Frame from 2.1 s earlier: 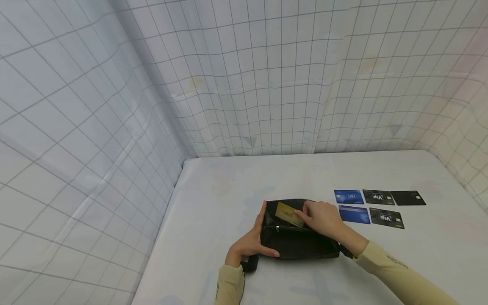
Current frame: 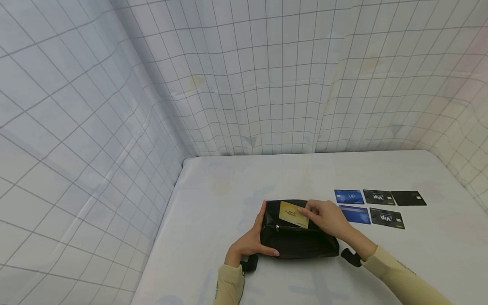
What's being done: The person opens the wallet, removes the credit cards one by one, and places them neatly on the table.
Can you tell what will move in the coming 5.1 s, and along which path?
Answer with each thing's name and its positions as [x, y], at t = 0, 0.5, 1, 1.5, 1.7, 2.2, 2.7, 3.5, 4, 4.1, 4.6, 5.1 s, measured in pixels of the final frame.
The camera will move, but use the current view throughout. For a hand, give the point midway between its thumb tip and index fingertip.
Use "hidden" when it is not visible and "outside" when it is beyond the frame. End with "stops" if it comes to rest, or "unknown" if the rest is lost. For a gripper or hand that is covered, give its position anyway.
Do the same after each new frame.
gold credit card: [294, 215] [295, 219] [299, 215] [307, 211] [311, 210] [323, 206] [342, 200] [379, 195] [404, 202] [409, 204] [422, 211] [423, 215]
right hand: [295, 215] [295, 217] [298, 211] [306, 206] [310, 204] [324, 201] [343, 195] [381, 191] [409, 198] [413, 200] [425, 205] [425, 209]

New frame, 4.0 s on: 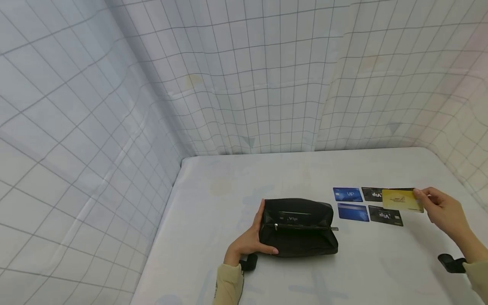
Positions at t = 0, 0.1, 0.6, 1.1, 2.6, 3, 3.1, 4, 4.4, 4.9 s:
gold credit card: [403, 200] [407, 202] [420, 209] [421, 213] [418, 215] stops
right hand: [407, 196] [412, 198] [423, 203] [424, 207] [424, 211] [424, 210] [425, 210] [426, 210] [425, 208] [393, 194]

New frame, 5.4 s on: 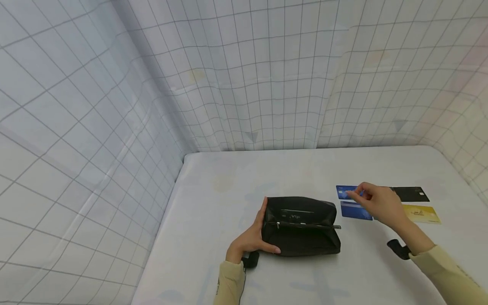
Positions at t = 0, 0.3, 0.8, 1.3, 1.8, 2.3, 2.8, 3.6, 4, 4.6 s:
right hand: [344, 197] [319, 212] [296, 216] [295, 214] [295, 213] [294, 213] [294, 211] [297, 210] stops

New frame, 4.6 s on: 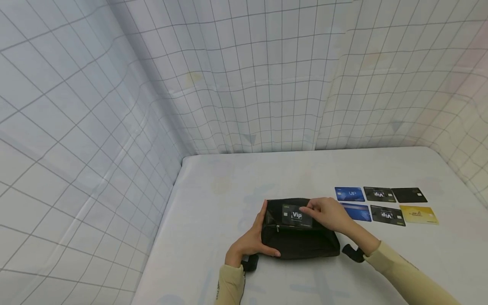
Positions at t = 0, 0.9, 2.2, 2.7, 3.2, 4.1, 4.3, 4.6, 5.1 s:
black VIP card: [297, 216] [298, 215] [312, 211] [333, 207] [353, 210] [366, 228] [365, 230] [364, 232] [364, 235]
right hand: [298, 214] [299, 214] [314, 208] [334, 202] [357, 207] [368, 223] [368, 226] [365, 227] [364, 229]

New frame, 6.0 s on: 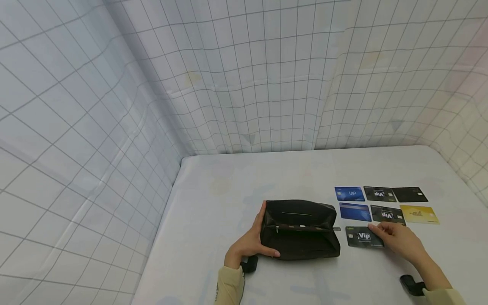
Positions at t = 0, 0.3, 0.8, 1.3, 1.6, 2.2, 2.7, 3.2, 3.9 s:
right hand: [364, 232] [364, 232] [365, 234] [366, 234] [367, 235] [367, 235] [368, 235] [368, 235] [349, 223]

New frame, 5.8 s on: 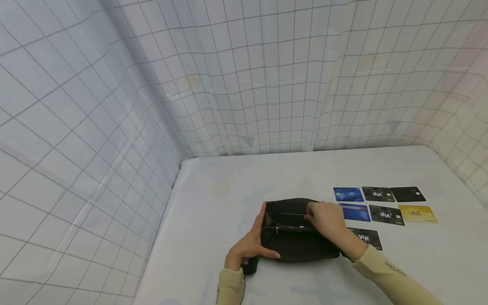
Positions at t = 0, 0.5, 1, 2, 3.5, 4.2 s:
dark credit card: [296, 216] [297, 217] [297, 221] [295, 229] [297, 217] [299, 214]
right hand: [299, 216] [298, 218] [299, 219] [294, 228] [296, 218] [300, 218]

